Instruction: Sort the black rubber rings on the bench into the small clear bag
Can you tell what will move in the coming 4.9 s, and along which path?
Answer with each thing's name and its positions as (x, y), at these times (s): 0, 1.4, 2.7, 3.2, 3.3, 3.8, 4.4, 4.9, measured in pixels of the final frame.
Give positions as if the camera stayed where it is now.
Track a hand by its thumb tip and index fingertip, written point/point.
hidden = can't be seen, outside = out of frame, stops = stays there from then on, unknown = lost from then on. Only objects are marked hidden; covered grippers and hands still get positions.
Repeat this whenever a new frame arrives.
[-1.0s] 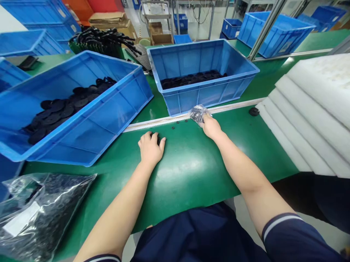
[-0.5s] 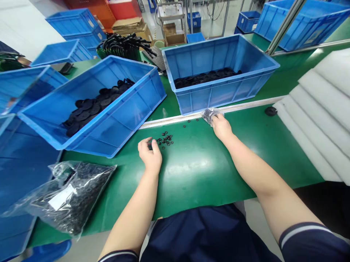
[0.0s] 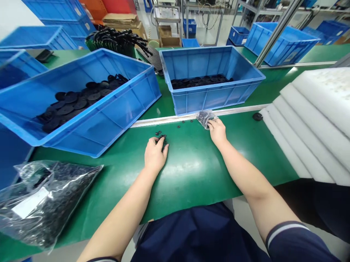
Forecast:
left hand: (167, 145)/(165, 139) (187, 149)/(181, 138) (180, 138)/(179, 136) (187, 148)/(185, 151) (186, 147)/(185, 149) (181, 140)/(181, 143) (171, 146)/(171, 146) (185, 146)/(185, 145)

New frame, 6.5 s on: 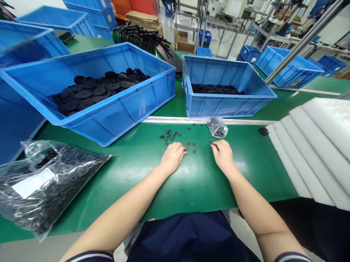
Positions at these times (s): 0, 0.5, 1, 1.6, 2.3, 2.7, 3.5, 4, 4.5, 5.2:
left hand: (186, 151)/(186, 151) (186, 154)/(186, 153) (191, 163)/(192, 153) (208, 150)/(206, 136) (209, 154)/(207, 157) (193, 164)/(194, 164) unknown
right hand: (211, 144)/(209, 145) (194, 144)/(192, 145) (193, 147)/(191, 146) (214, 155)/(216, 152) (217, 149)/(215, 150) (204, 149)/(202, 149) (190, 156)/(192, 157) (191, 153)/(192, 156) (193, 158)/(194, 161) (189, 143)/(187, 144)

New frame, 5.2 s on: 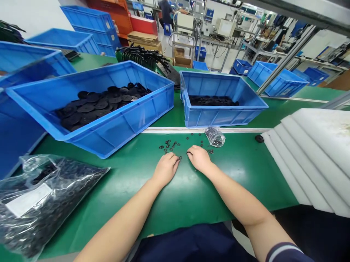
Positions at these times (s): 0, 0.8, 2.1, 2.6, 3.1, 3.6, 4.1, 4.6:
left hand: (179, 160)/(179, 161) (185, 172)/(186, 166) (177, 170)/(177, 171) (167, 161)/(167, 163) (172, 162)/(171, 163) (182, 158)/(182, 158) (181, 164)/(182, 158) (183, 165)/(184, 162)
right hand: (189, 153)/(187, 154) (212, 158)/(211, 159) (209, 163)/(207, 161) (208, 161)/(206, 161) (196, 174)/(195, 174) (196, 160)/(195, 160) (180, 145)/(178, 146) (180, 147)/(179, 148)

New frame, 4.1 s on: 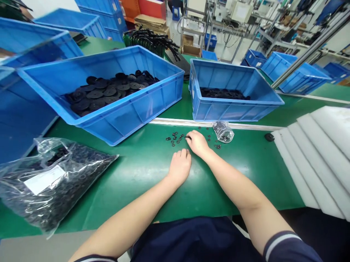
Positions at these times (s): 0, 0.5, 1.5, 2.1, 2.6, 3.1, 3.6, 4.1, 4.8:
bunch of black rubber rings: (176, 138) (176, 138) (176, 139) (174, 147) stops
left hand: (187, 157)/(188, 151) (190, 158)/(190, 155) (183, 143)/(178, 132) (187, 167)/(189, 153) (184, 157)/(184, 152) (183, 158)/(183, 156) (178, 152)/(178, 151) (182, 161)/(180, 155) (194, 155)/(195, 154)
right hand: (187, 138)/(185, 138) (187, 140)/(186, 141) (192, 140)/(190, 136) (195, 158)/(193, 157) (195, 156)/(192, 155) (187, 163)/(187, 158) (189, 151)/(189, 151) (220, 149)/(221, 146) (213, 151)/(211, 149)

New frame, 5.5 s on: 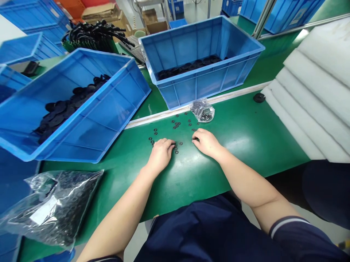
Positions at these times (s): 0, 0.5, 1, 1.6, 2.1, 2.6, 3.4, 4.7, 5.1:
left hand: (174, 145)/(176, 144) (173, 144)/(172, 148) (193, 141)/(192, 142) (146, 162)/(147, 162) (149, 162)/(149, 162) (159, 158)/(159, 157) (163, 165)/(165, 158) (175, 165)/(174, 154) (184, 164)/(179, 150)
right hand: (194, 140)/(192, 141) (201, 133)/(199, 135) (202, 133)/(200, 132) (198, 133)/(197, 135) (204, 125)/(205, 125) (206, 128)/(206, 130) (178, 150)/(177, 150) (182, 152)/(176, 148) (196, 141)/(195, 141)

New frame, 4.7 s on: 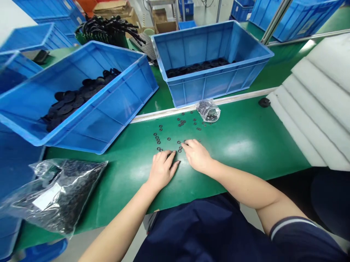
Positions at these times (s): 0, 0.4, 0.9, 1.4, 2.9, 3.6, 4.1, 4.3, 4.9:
left hand: (178, 162)/(178, 151) (187, 162)/(183, 147) (184, 155)/(184, 149) (174, 153)/(174, 150) (186, 159)/(185, 153) (177, 157)/(175, 150) (193, 167)/(178, 147) (200, 163)/(186, 141) (214, 142)/(206, 126)
right hand: (186, 150)/(181, 145) (200, 140)/(199, 140) (185, 148)/(184, 150) (204, 128)/(202, 123) (205, 137)/(203, 137) (178, 141)/(178, 143) (183, 140)/(180, 141) (211, 124)/(209, 121) (211, 121)/(209, 119)

